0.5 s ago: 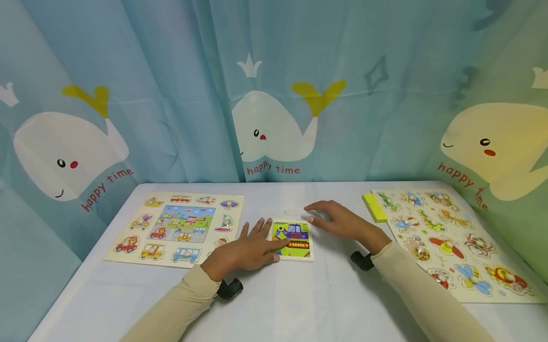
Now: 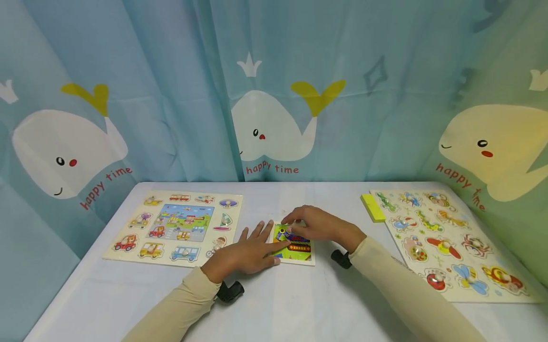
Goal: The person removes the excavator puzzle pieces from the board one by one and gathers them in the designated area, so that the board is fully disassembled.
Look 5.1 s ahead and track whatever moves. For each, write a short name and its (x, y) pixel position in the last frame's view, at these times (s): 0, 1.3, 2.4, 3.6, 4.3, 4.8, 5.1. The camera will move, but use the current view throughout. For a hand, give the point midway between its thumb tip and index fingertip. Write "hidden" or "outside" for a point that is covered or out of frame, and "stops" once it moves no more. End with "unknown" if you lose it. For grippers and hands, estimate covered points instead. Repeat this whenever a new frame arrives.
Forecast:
green jigsaw corner piece with excavator arm: (281, 230) (280, 230) (281, 227) (302, 220) (315, 220) (319, 223) (319, 224)
right hand: (296, 227) (290, 227) (286, 225) (311, 214) (324, 214) (329, 218) (330, 219)

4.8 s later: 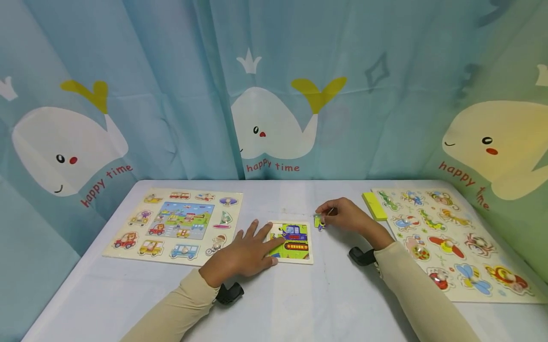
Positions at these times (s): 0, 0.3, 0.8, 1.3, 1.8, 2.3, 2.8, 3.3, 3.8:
right hand: (330, 217) (330, 218) (320, 212) (308, 218) (296, 222) (294, 228) (294, 227) (294, 225) (296, 220)

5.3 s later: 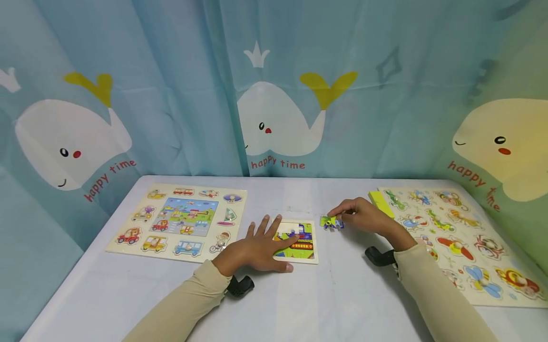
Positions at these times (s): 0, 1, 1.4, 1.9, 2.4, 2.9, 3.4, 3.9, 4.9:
right hand: (345, 216) (353, 219) (352, 220) (353, 214) (336, 217) (321, 228) (317, 235) stops

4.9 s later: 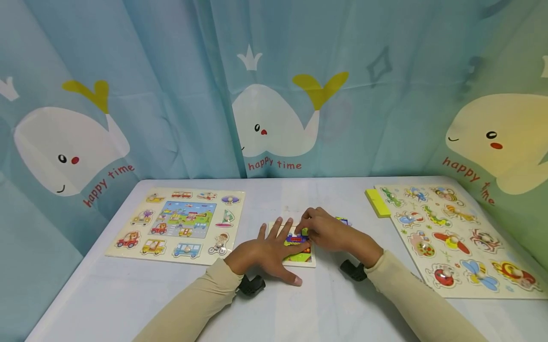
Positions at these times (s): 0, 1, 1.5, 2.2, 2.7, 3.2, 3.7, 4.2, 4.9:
green and purple jigsaw corner piece: (304, 232) (304, 233) (301, 233) (301, 233) (315, 226) (328, 219) (339, 220) (346, 217) (357, 218)
right hand: (314, 234) (313, 238) (312, 228) (313, 229) (324, 222) (337, 215) (347, 215) (356, 209) (366, 213)

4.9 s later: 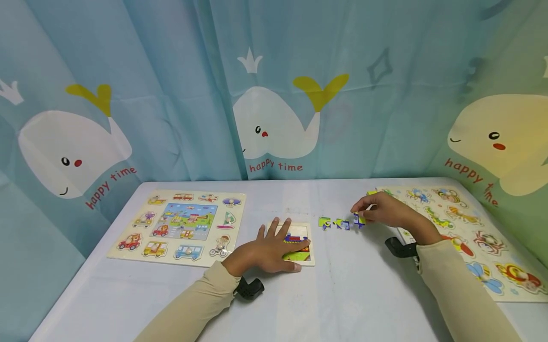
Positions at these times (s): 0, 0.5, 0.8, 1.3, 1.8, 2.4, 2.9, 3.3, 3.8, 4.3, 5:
right hand: (367, 215) (367, 219) (366, 219) (366, 210) (358, 209) (329, 215) (304, 222) (290, 228) (287, 231) (288, 234) (291, 228)

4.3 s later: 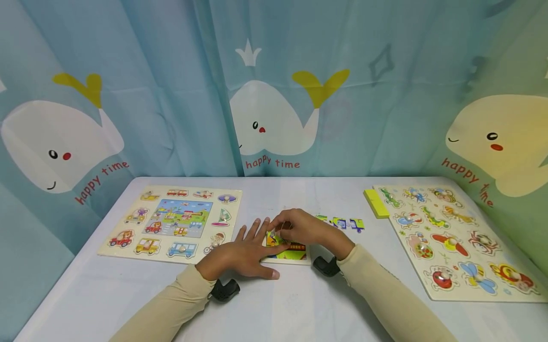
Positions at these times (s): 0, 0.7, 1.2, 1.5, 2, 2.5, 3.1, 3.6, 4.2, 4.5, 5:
green jigsaw piece with orange bucket: (273, 237) (276, 239) (278, 240) (279, 243) (282, 240) (286, 236) (315, 235) (322, 238) stops
right hand: (284, 232) (287, 227) (289, 239) (290, 243) (291, 239) (296, 233) (325, 229) (332, 233) (332, 228) (325, 227) (309, 230)

